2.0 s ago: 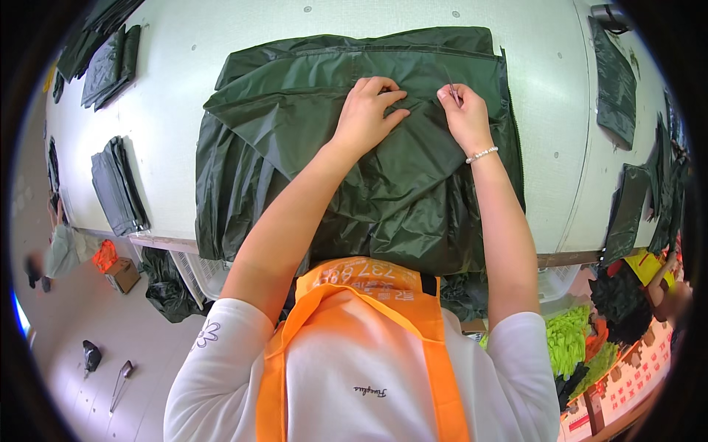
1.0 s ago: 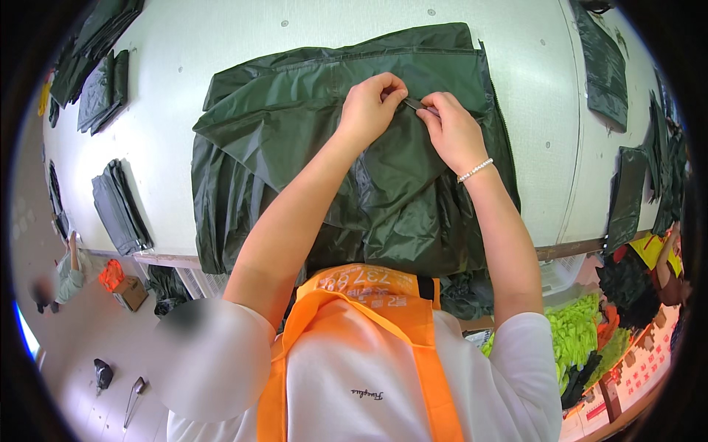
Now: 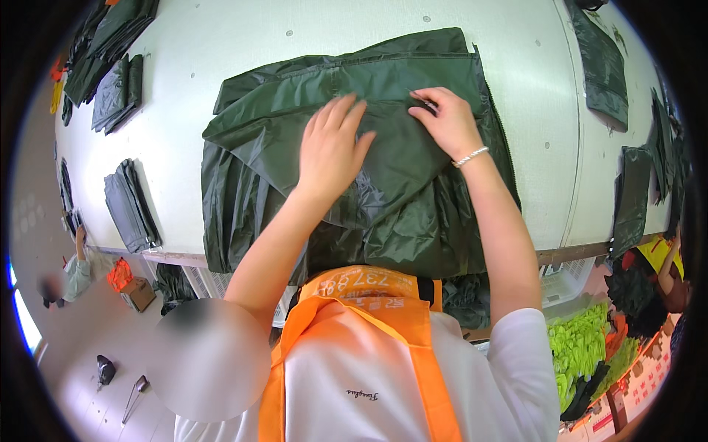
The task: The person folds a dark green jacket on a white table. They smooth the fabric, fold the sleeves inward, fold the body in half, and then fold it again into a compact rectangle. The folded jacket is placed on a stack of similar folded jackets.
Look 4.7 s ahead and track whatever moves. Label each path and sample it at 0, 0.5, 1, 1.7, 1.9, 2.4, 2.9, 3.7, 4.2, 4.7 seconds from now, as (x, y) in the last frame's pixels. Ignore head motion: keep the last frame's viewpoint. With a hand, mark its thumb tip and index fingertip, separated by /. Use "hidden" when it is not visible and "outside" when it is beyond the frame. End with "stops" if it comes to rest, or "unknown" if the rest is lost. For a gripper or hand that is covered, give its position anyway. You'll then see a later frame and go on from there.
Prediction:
dark green jacket: (356, 160) (360, 158) (368, 157) (365, 150) (362, 152) (369, 152) (367, 156) (337, 168) (335, 174) (332, 172)
pink thread snips: (427, 106) (502, 91) (498, 63) (483, 57) (484, 59) (464, 89) (439, 114) (493, 123) (523, 130) (535, 143)
left hand: (372, 135)/(362, 104) (392, 128)/(384, 93) (460, 55)/(458, 57) (457, 52)/(459, 53) (457, 51)/(460, 53) (427, 112)/(424, 103) (421, 100)/(413, 100) (263, 329)/(243, 323) (221, 108)/(233, 106) (222, 115)/(211, 108)
right hand: (413, 109)/(416, 97) (484, 90)/(496, 86) (478, 66)/(495, 59) (475, 61)/(480, 57) (479, 60)/(482, 57) (465, 99)/(460, 98) (438, 122)/(443, 119) (490, 124)/(491, 117) (522, 132)/(525, 128) (531, 144)/(535, 141)

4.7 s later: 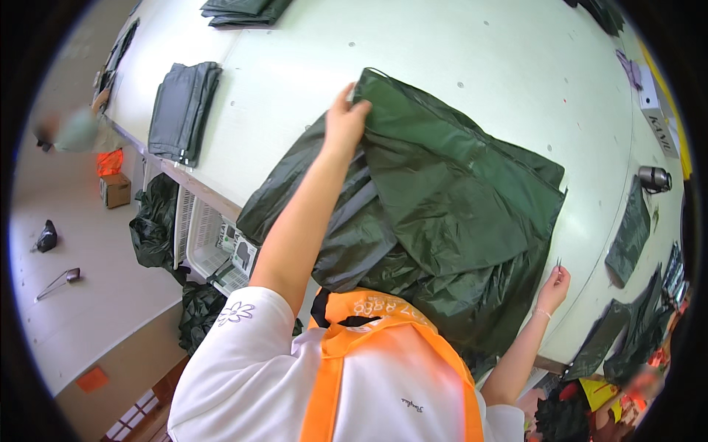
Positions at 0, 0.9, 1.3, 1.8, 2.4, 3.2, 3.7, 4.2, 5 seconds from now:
pink thread snips: (559, 270) (553, 293) stops
left hand: (370, 103)/(355, 87) (364, 139)/(360, 137) (459, 192)/(474, 172) (455, 210)/(459, 208) (417, 240)/(425, 231) (431, 211)/(436, 204) (438, 200)/(446, 188) (451, 189)/(462, 175) (453, 190)/(462, 181)
right hand: (556, 268)/(559, 267) (510, 243)/(521, 238) (457, 222)/(459, 204) (426, 266)/(433, 248) (447, 231)/(458, 226) (445, 218)/(448, 215) (452, 204)/(454, 201) (461, 193)/(467, 181) (470, 155)/(475, 141)

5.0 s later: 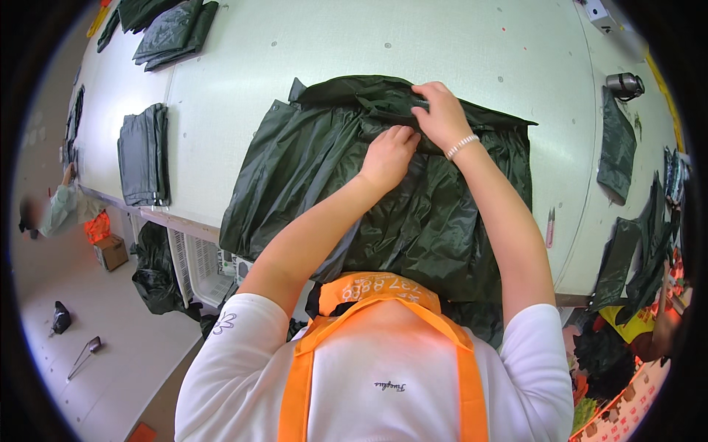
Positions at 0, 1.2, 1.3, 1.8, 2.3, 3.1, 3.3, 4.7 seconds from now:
dark green jacket: (387, 186) (401, 179) (400, 178) (386, 179) (401, 180) (411, 176) (414, 177) (419, 178)
left hand: (410, 150)/(417, 139) (361, 75)/(367, 70) (360, 72)/(365, 67) (421, 109)/(430, 93) (463, 121)/(466, 100) (466, 117)/(463, 103) (473, 113)/(465, 102) (469, 93)/(461, 98)
right hand: (417, 110)/(418, 96) (425, 118)/(429, 117) (427, 118)/(429, 117) (435, 92)/(440, 86) (494, 115)/(494, 102) (482, 110)/(487, 108) (485, 113)/(490, 110) (551, 204)/(554, 202)

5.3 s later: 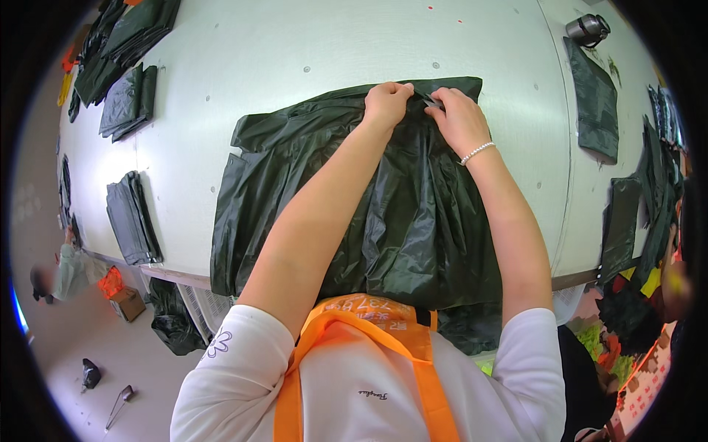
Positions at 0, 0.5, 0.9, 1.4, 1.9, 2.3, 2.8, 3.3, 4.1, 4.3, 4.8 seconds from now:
dark green jacket: (360, 197) (362, 198) (363, 196) (363, 189) (352, 195) (350, 207) (346, 209) (349, 214) (316, 259) (294, 305) (292, 321)
pink thread snips: (430, 102) (429, 100) (489, 103) (538, 165) (538, 165) (538, 165) (538, 165) (538, 165) (348, 205) (239, 316) (242, 322)
left hand: (409, 86)/(409, 96) (410, 86)/(409, 96) (424, 104)/(415, 112) (419, 105)/(412, 100) (425, 107)/(414, 105) (411, 98)/(404, 106) (351, 101)/(343, 107) (291, 119)/(278, 117) (234, 213)/(234, 194) (242, 245)/(242, 226) (235, 270)/(239, 253)
right hand: (431, 108)/(438, 100) (432, 104)/(439, 105) (481, 107)/(487, 101) (444, 111)/(444, 97) (424, 105)/(428, 103) (434, 104)/(440, 102) (434, 106)/(438, 106) (459, 110)/(465, 106) (370, 188)/(379, 165) (255, 258)/(242, 241) (253, 255)/(256, 244)

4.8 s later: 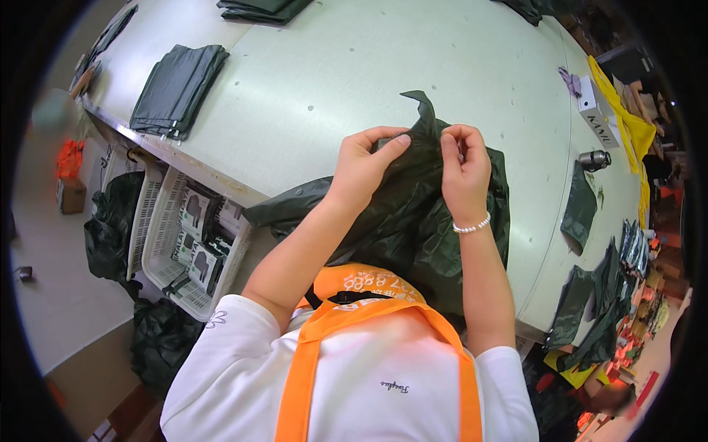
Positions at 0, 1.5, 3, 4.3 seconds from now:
dark green jacket: (404, 215) (413, 207) (421, 214) (432, 200)
pink thread snips: (460, 152) (450, 147) (465, 147) (515, 190)
left hand: (406, 140)/(410, 135) (394, 129)/(401, 130) (418, 152)/(416, 144) (491, 174)/(490, 163)
right hand: (440, 138)/(447, 134) (433, 141)/(442, 137) (440, 136)/(445, 133) (506, 186)/(507, 185)

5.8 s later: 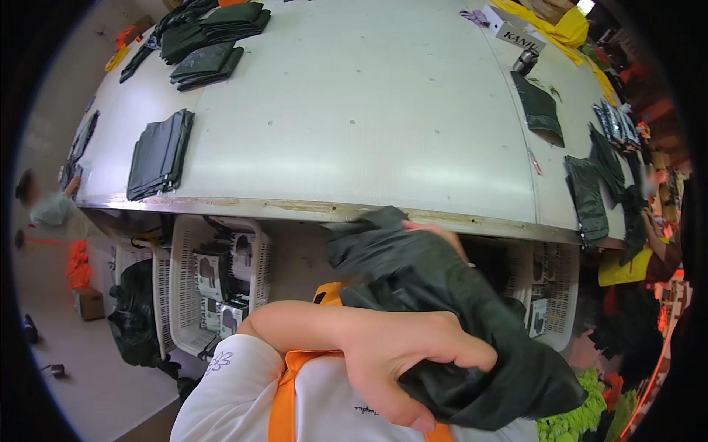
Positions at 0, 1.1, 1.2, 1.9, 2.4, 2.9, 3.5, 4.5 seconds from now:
dark green jacket: (454, 315) (363, 86) (365, 84) (352, 154) (354, 152) (358, 148) (358, 148) (362, 132)
pink thread snips: (535, 162) (535, 162) (535, 162) (535, 162) (535, 162) (535, 162) (530, 157) (471, 167)
left hand: (418, 426)/(454, 380) outside outside (330, 177)/(315, 152) (326, 139)/(311, 121) (410, 201)/(412, 166) (408, 188)/(430, 179) (447, 139)/(446, 139)

